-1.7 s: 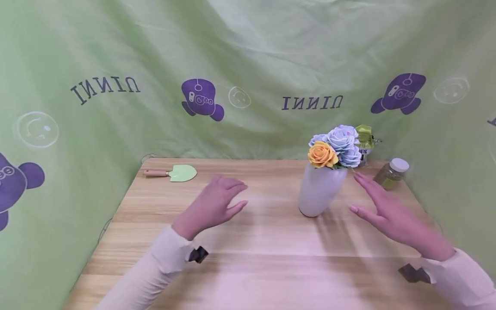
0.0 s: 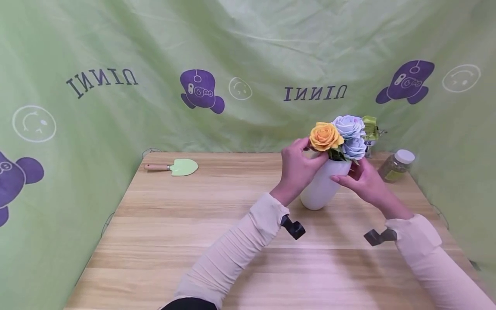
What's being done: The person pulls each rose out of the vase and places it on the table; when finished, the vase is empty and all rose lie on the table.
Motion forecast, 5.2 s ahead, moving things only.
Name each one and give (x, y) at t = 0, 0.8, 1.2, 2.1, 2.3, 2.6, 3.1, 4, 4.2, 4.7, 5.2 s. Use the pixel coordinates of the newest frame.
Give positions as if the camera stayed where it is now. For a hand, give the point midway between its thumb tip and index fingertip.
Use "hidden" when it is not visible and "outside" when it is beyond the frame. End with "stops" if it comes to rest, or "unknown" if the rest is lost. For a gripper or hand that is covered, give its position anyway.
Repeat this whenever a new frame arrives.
orange rose: (325, 137) (318, 131) (315, 128) (298, 122) (296, 121) (294, 122) (296, 122) (278, 114) (270, 112) (259, 111) (248, 111)
left hand: (327, 146) (323, 139) (321, 134) (309, 127) (307, 127) (306, 128) (306, 128) (294, 118) (287, 115) (276, 113) (266, 114)

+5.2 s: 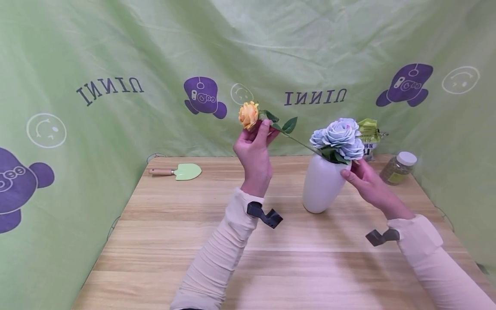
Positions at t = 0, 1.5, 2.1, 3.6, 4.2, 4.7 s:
orange rose: (249, 115) (221, 127) (249, 140) (277, 178) (280, 181) (283, 182)
left hand: (266, 118) (237, 130) (258, 153) (281, 189) (283, 192) (285, 194)

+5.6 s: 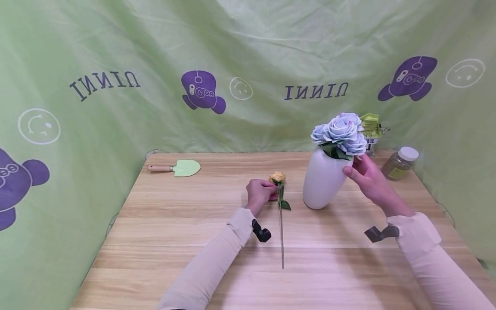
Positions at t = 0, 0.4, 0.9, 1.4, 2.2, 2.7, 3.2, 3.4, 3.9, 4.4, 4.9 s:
light blue rose with bare stem: (319, 133) (319, 133) (319, 133) (319, 133) (321, 133) (320, 133) (316, 131) (316, 130) (316, 126) (314, 120) (312, 123)
left hand: (279, 188) (277, 176) (293, 159) (310, 147) (325, 141) (324, 141) (323, 141) (324, 137) (322, 133) (320, 127) (319, 129)

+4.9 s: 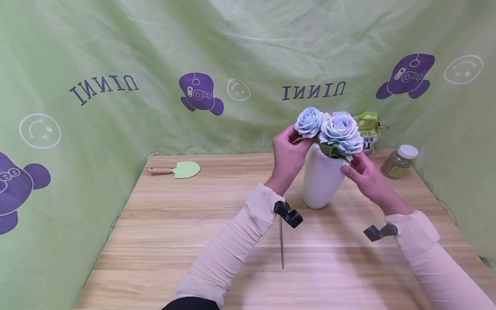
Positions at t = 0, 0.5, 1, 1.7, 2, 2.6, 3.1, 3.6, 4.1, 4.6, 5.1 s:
light blue rose with bare stem: (308, 122) (310, 122) (316, 119) (309, 111) (305, 107) (295, 100) (270, 97) (253, 107) (244, 114) (236, 122) (229, 130)
left hand: (315, 128) (316, 128) (320, 128) (313, 119) (310, 116) (302, 106) (282, 100) (266, 106) (257, 114) (248, 121) (241, 128)

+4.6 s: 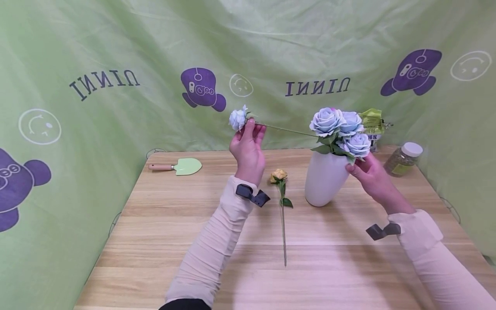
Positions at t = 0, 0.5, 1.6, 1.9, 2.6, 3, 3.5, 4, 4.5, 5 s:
light blue rose with bare stem: (239, 119) (232, 127) (223, 145) (231, 150) (258, 166) (261, 171) (263, 174) stops
left hand: (251, 118) (244, 125) (233, 146) (241, 154) (262, 177) (264, 182) (268, 185) (267, 185) (268, 178) (298, 150)

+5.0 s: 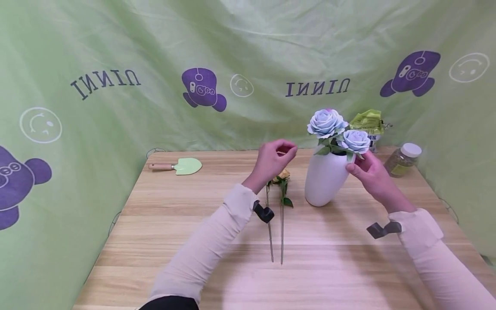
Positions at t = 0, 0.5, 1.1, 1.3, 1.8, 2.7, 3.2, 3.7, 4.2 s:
light blue rose with leaves: (326, 123) (331, 122) (335, 124) (336, 122) (334, 131) (321, 124) (314, 119) (310, 115) (301, 111)
left hand: (298, 149) (322, 134) (327, 133) (328, 132) (331, 141) (323, 134) (318, 129) (314, 125) (310, 118)

